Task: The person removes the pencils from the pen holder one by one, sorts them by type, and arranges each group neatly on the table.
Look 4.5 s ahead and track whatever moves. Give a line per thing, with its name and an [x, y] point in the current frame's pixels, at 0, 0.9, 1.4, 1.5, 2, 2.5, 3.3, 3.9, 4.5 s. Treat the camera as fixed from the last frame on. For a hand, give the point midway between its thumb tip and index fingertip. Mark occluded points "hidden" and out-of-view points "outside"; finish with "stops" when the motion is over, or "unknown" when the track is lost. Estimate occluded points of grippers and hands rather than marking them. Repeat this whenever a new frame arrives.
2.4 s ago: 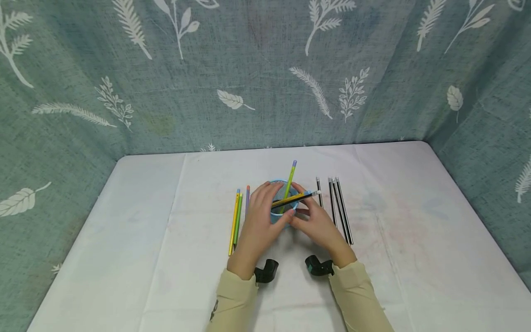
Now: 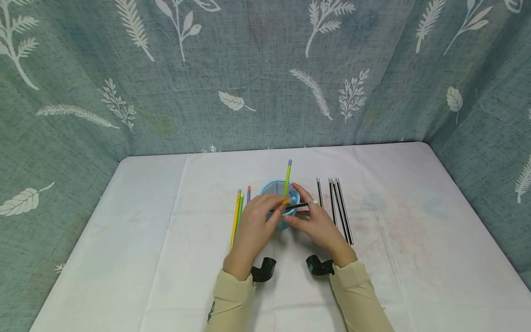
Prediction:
yellow pencil with blue eraser: [282, 204] [277, 198] [269, 194] [268, 195] [259, 194] [254, 193] [235, 197] [239, 205] [242, 208]
left hand: [277, 203] [270, 198] [262, 192] [261, 191] [250, 188] [246, 187] [226, 186] [230, 192] [233, 197]

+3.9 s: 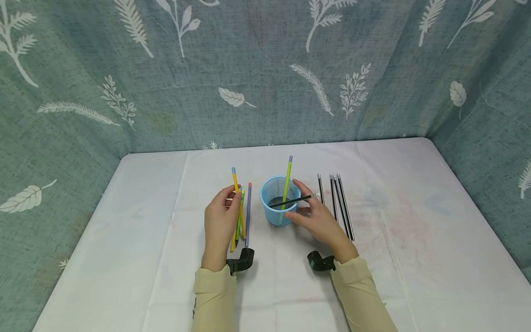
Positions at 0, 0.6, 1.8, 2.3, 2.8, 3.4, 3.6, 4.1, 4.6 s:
left hand: [230, 189] [233, 194] [237, 202] [238, 202] [242, 197] [252, 193] [255, 194] [265, 196] [266, 195]

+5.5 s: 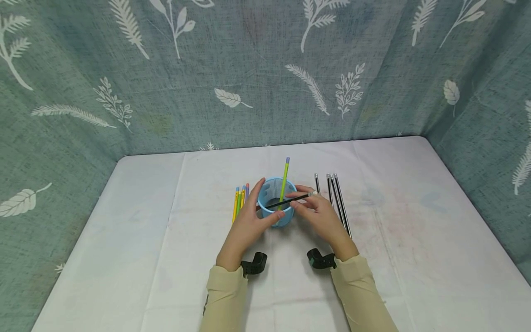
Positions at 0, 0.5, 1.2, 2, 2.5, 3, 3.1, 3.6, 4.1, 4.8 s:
black and silver striped pencil: [290, 200] [295, 197] [307, 192] [342, 180] [352, 179] [343, 179] [343, 179] [340, 185] [333, 194] [333, 201]
right hand: [280, 202] [282, 199] [299, 188] [337, 175] [346, 168] [336, 168] [336, 168] [331, 173] [323, 182] [323, 189]

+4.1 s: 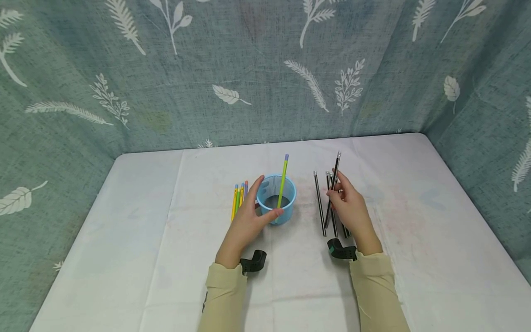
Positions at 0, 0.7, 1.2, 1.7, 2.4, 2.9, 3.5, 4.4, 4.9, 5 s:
black and silver striped pencil: [333, 191] [336, 193] [333, 197] [326, 197] [324, 196] [322, 193] stops
right hand: [322, 179] [322, 186] [319, 191] [314, 194] [311, 199] [314, 191] [309, 187] [294, 187] [285, 189] [284, 190]

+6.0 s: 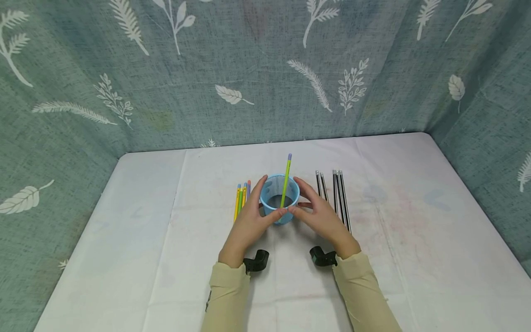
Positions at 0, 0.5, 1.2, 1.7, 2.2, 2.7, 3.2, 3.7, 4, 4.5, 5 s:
lime green pencil with purple eraser: [286, 181] [286, 181] [286, 181] [286, 181] [286, 181] [290, 182] [297, 192] [297, 198] [297, 201] [291, 201] [282, 193]

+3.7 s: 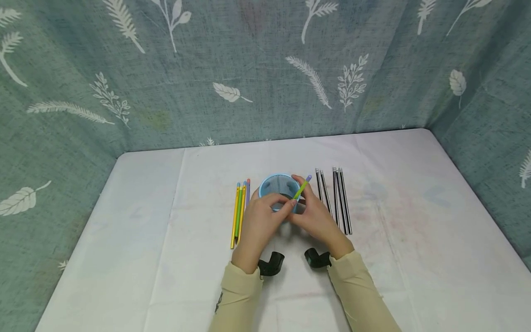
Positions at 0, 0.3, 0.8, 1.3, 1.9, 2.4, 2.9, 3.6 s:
lime green pencil with purple eraser: [296, 196] [296, 200] [291, 200] [281, 192] [272, 192] [261, 188] [246, 185] [236, 187]
left hand: [283, 202] [284, 202] [282, 204] [274, 198] [267, 197] [255, 189] [241, 185] [230, 183]

